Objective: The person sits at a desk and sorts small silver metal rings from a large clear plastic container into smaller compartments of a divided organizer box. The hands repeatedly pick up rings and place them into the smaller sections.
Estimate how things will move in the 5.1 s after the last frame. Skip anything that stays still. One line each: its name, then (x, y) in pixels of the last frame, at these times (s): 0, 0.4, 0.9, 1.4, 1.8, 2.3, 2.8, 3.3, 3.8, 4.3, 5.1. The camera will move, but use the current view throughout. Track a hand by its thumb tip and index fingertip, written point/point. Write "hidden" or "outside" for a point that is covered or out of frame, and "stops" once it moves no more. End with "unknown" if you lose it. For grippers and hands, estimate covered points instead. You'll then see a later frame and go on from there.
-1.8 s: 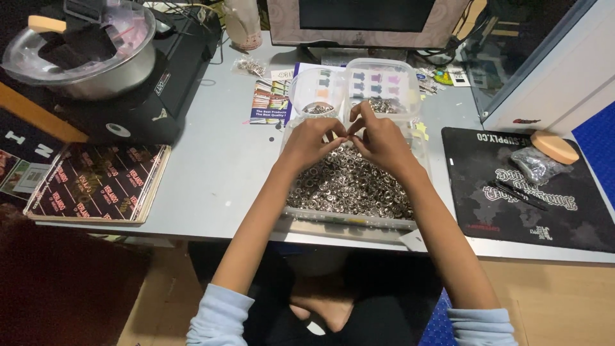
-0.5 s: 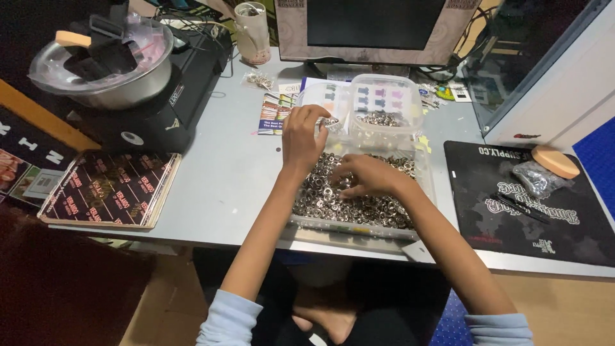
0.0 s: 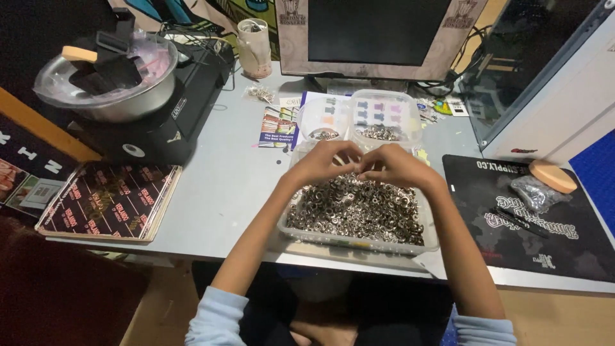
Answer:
small silver metal ring: (358, 171) (359, 165) (347, 154) (315, 120) hidden hidden hidden hidden hidden hidden hidden
small silver metal ring: hidden hidden hidden hidden (375, 182) (359, 174) (376, 138) hidden hidden hidden hidden
small silver metal ring: hidden hidden hidden hidden hidden hidden hidden hidden hidden (358, 180) (363, 158)
left hand: (358, 170)/(363, 159) (355, 170)/(357, 164) (348, 157)/(346, 152) (314, 123)/(317, 118) (320, 131)/(328, 122) (341, 164)/(348, 157) (334, 192)/(340, 187) (334, 189)/(339, 183) (335, 188)/(341, 179) (348, 190)/(351, 177) (338, 191)/(343, 183)
right hand: (363, 180)/(356, 175) (362, 165)/(361, 164) (360, 175)/(354, 172) (378, 185)/(371, 179) (374, 185)/(366, 176) (364, 178)/(358, 174) (376, 143)/(376, 135) (373, 164)/(369, 152) (370, 188)/(368, 184) (360, 182)/(356, 178) (365, 162)/(363, 157)

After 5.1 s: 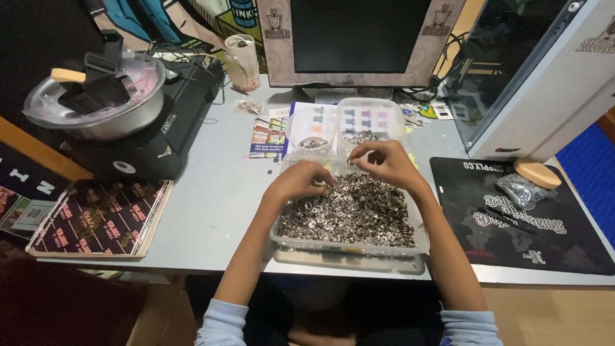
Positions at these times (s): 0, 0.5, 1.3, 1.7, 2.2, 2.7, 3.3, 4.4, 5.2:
left hand: (327, 195)/(332, 186) (324, 194)/(332, 189) (328, 191)/(333, 183) (328, 190)/(333, 183) (331, 190)/(333, 182) (339, 189)/(341, 181) (328, 187)/(332, 181) stops
right hand: (352, 165)/(350, 160) (379, 138)/(376, 123) (357, 196)/(352, 190) (349, 177)/(346, 176) (350, 179)/(342, 174) (348, 184)/(342, 179) (350, 173)/(344, 169) (352, 176)/(346, 172) (356, 183)/(352, 178)

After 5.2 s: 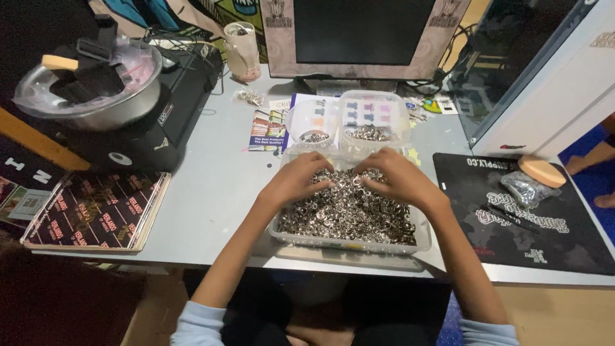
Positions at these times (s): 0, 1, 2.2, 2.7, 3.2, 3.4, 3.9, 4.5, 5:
small silver metal ring: hidden hidden hidden hidden (346, 176) (348, 176) (348, 184) (364, 153) hidden
left hand: (331, 187)/(332, 175) (348, 234)/(332, 230) (334, 198)/(342, 184) (331, 195)/(342, 185) (345, 183)/(348, 174) (345, 178)/(346, 173) (344, 188)/(343, 182) (342, 204)/(347, 201) (340, 205)/(348, 203)
right hand: (359, 181)/(355, 175) (345, 215)/(344, 203) (358, 190)/(349, 176) (365, 197)/(359, 192) (349, 178)/(348, 170) (348, 179)/(348, 171) (351, 186)/(348, 181) (363, 159)/(367, 150) (372, 146)/(373, 133)

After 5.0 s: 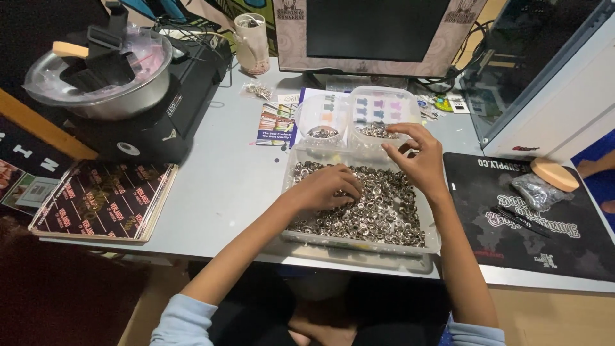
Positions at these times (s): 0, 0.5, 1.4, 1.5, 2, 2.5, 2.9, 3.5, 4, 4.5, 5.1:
small silver metal ring: hidden (359, 184) (368, 161) (375, 149) hidden hidden hidden hidden hidden hidden hidden
left hand: (349, 202)/(357, 200) (351, 190)/(356, 183) (353, 186)/(354, 173) (353, 187)/(353, 175) (350, 191)/(351, 184) (351, 197)/(350, 178) (349, 219)/(352, 188) (340, 180)/(340, 177) (336, 183)/(342, 179) (343, 192)/(346, 187) (345, 198)/(345, 193)
right hand: (385, 143)/(386, 129) (362, 186)/(355, 178) (369, 167)/(369, 158) (376, 156)/(379, 144) (391, 139)/(392, 127) (380, 150)/(380, 144) (358, 222)/(347, 199) (372, 170)/(370, 166) (367, 195)/(362, 190) (366, 200)/(362, 197) (368, 199)/(367, 195)

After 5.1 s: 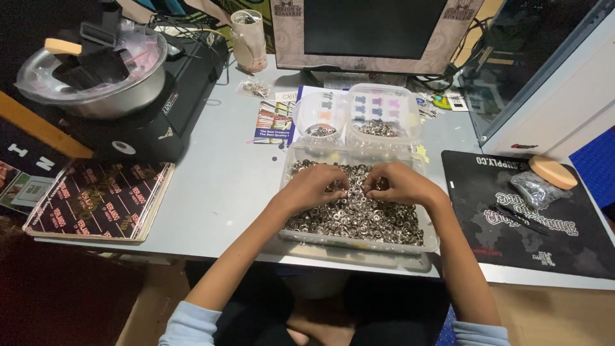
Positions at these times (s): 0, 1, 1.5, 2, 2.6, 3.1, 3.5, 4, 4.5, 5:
small silver metal ring: hidden (358, 192) (352, 177) (322, 109) hidden hidden hidden hidden hidden hidden
small silver metal ring: hidden hidden hidden hidden (367, 204) (357, 180) (358, 180) (349, 153) (324, 123) hidden
left hand: (343, 196)/(344, 191) (353, 198)/(352, 190) (345, 178)/(345, 173) (321, 109)/(320, 107) (351, 159)/(353, 152) (356, 188)/(356, 178) (355, 187)/(355, 181) (349, 155)/(347, 144) (325, 126)/(327, 113) (329, 133)/(336, 126)
right hand: (366, 197)/(366, 194) (358, 192)/(353, 188) (359, 184)/(354, 179) (364, 196)/(359, 190) (367, 205)/(362, 202) (362, 180)/(359, 177) (362, 182)/(359, 180) (366, 175)/(362, 174) (363, 178)/(360, 176) (370, 236)/(355, 222)

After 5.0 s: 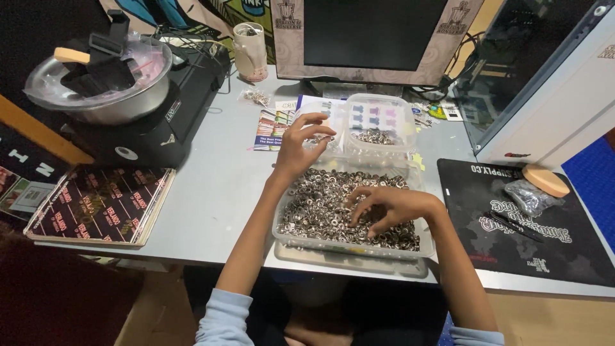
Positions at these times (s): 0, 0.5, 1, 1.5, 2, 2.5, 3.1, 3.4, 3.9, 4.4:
small silver metal ring: hidden hidden hidden hidden hidden (364, 207) (358, 200) (351, 172) (346, 161) (328, 133)
left hand: (327, 140)/(333, 134) (330, 145)/(335, 140) (330, 145)/(336, 141) (331, 146)/(337, 141) (336, 155)/(342, 149) (336, 157)/(343, 151) (338, 160)/(345, 153) (350, 175)/(354, 166) (346, 168)/(348, 155) (326, 137)/(326, 127)
right hand: (367, 239)/(352, 227) (373, 186)/(368, 178) (361, 218)/(354, 209) (361, 210)/(357, 205) (362, 210)/(361, 208) (364, 209)/(364, 208) (359, 202)/(356, 201) (350, 176)/(349, 172) (364, 161)/(362, 157) (361, 169)/(357, 166)

